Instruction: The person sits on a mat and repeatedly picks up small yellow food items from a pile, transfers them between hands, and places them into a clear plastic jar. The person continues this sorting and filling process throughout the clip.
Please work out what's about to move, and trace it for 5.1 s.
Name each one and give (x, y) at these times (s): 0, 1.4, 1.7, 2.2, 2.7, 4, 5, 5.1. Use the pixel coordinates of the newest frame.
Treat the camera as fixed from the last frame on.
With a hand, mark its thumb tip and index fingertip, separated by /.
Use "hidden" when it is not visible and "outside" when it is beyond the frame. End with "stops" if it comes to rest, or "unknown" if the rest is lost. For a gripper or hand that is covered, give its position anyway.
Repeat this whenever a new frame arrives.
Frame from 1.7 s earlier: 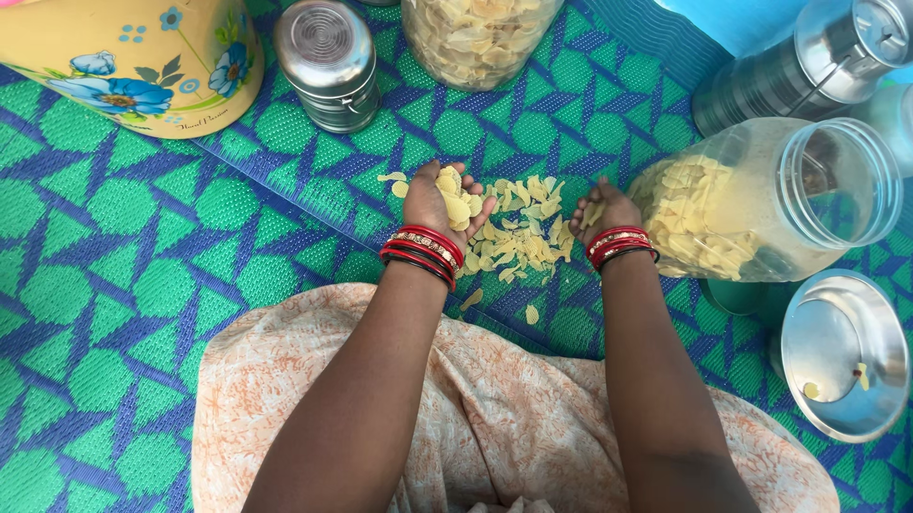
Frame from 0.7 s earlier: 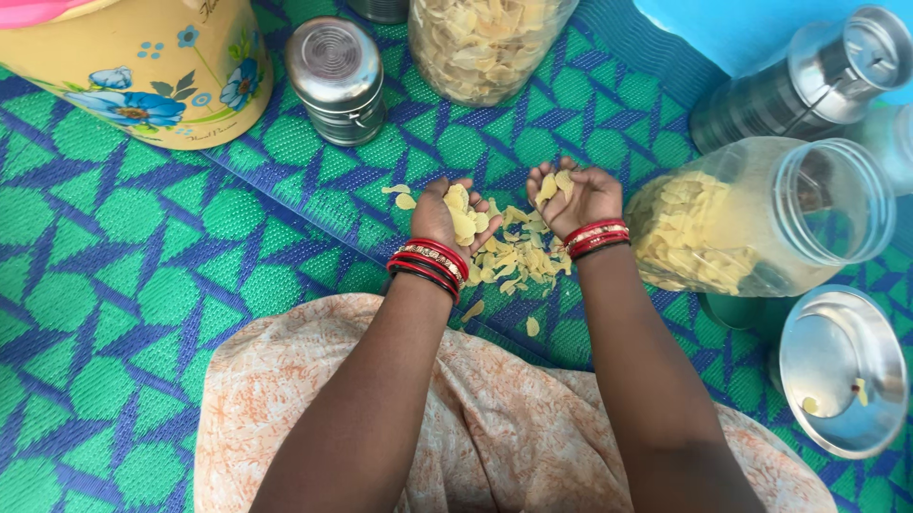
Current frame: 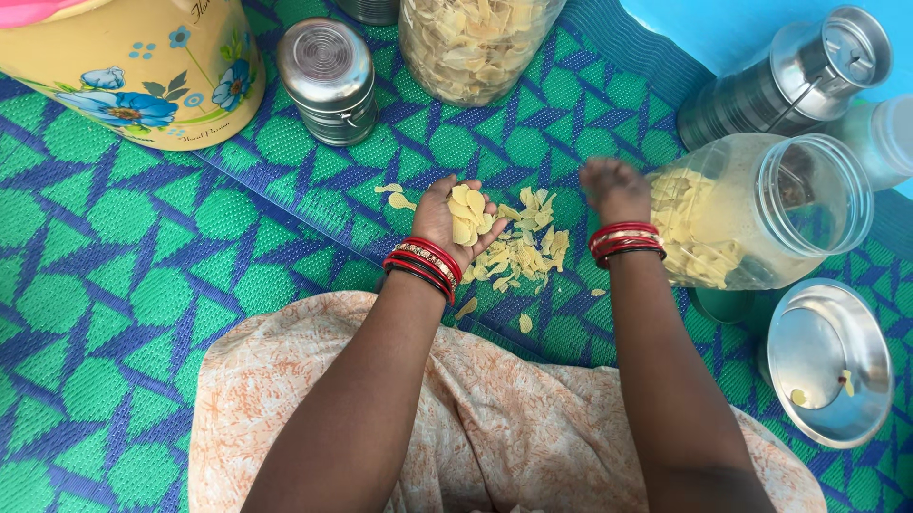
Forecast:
small bunch of yellow chip pieces: hidden (577, 230) (592, 202) (558, 204) (528, 205) hidden hidden hidden
right hand: (609, 149)/(596, 160) (572, 217)/(585, 217) (597, 181)/(600, 184) (535, 195)/(536, 191) (525, 212)/(534, 201) (536, 255)/(540, 254) (506, 200)/(513, 185) (500, 203)/(506, 187)

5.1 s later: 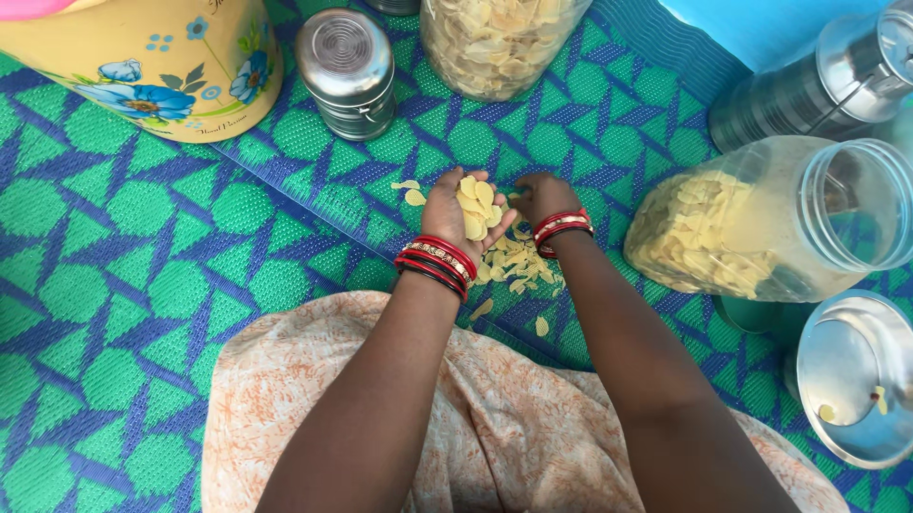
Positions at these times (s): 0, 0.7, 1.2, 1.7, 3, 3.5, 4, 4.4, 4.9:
handful of round yellow chips: (478, 207) (479, 205) (450, 179) (446, 182) (446, 182) (444, 181) (448, 182) (453, 183) (455, 184)
small bunch of yellow chip pieces: hidden (585, 232) (563, 255) (492, 260) (506, 252) (495, 260) (549, 239) hidden hidden
left hand: (456, 169)/(483, 177) (458, 168)/(483, 175) (423, 140)/(450, 145) (416, 143)/(446, 145) (420, 140)/(447, 144) (419, 144)/(447, 146) (421, 143)/(448, 147) (426, 147)/(453, 149) (427, 147)/(456, 148)
right hand: (515, 201)/(521, 184) (558, 230)/(549, 235) (565, 248)/(549, 232) (491, 269)/(494, 253) (502, 264)/(508, 243) (491, 270)/(497, 250) (567, 223)/(550, 220) (488, 201)/(499, 204) (472, 211)/(481, 214)

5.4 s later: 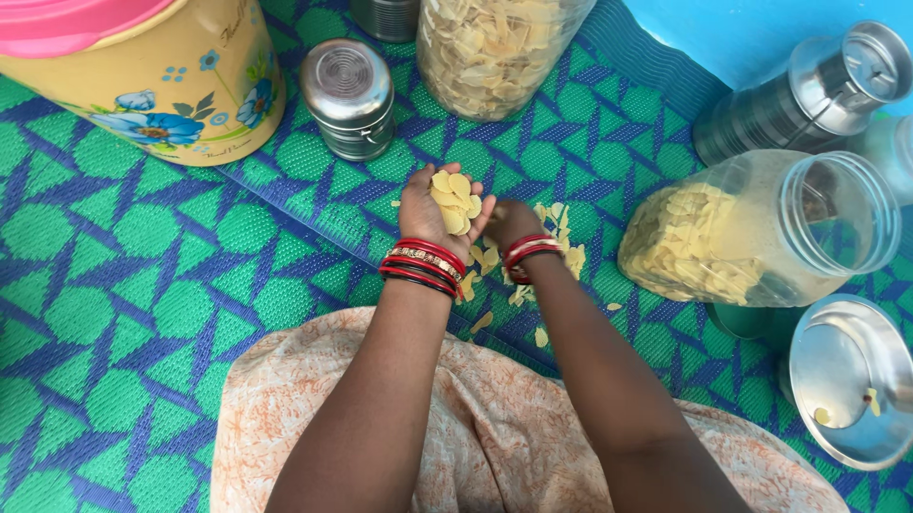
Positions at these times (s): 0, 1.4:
right hand: (481, 229)/(490, 224) (592, 241)/(594, 240)

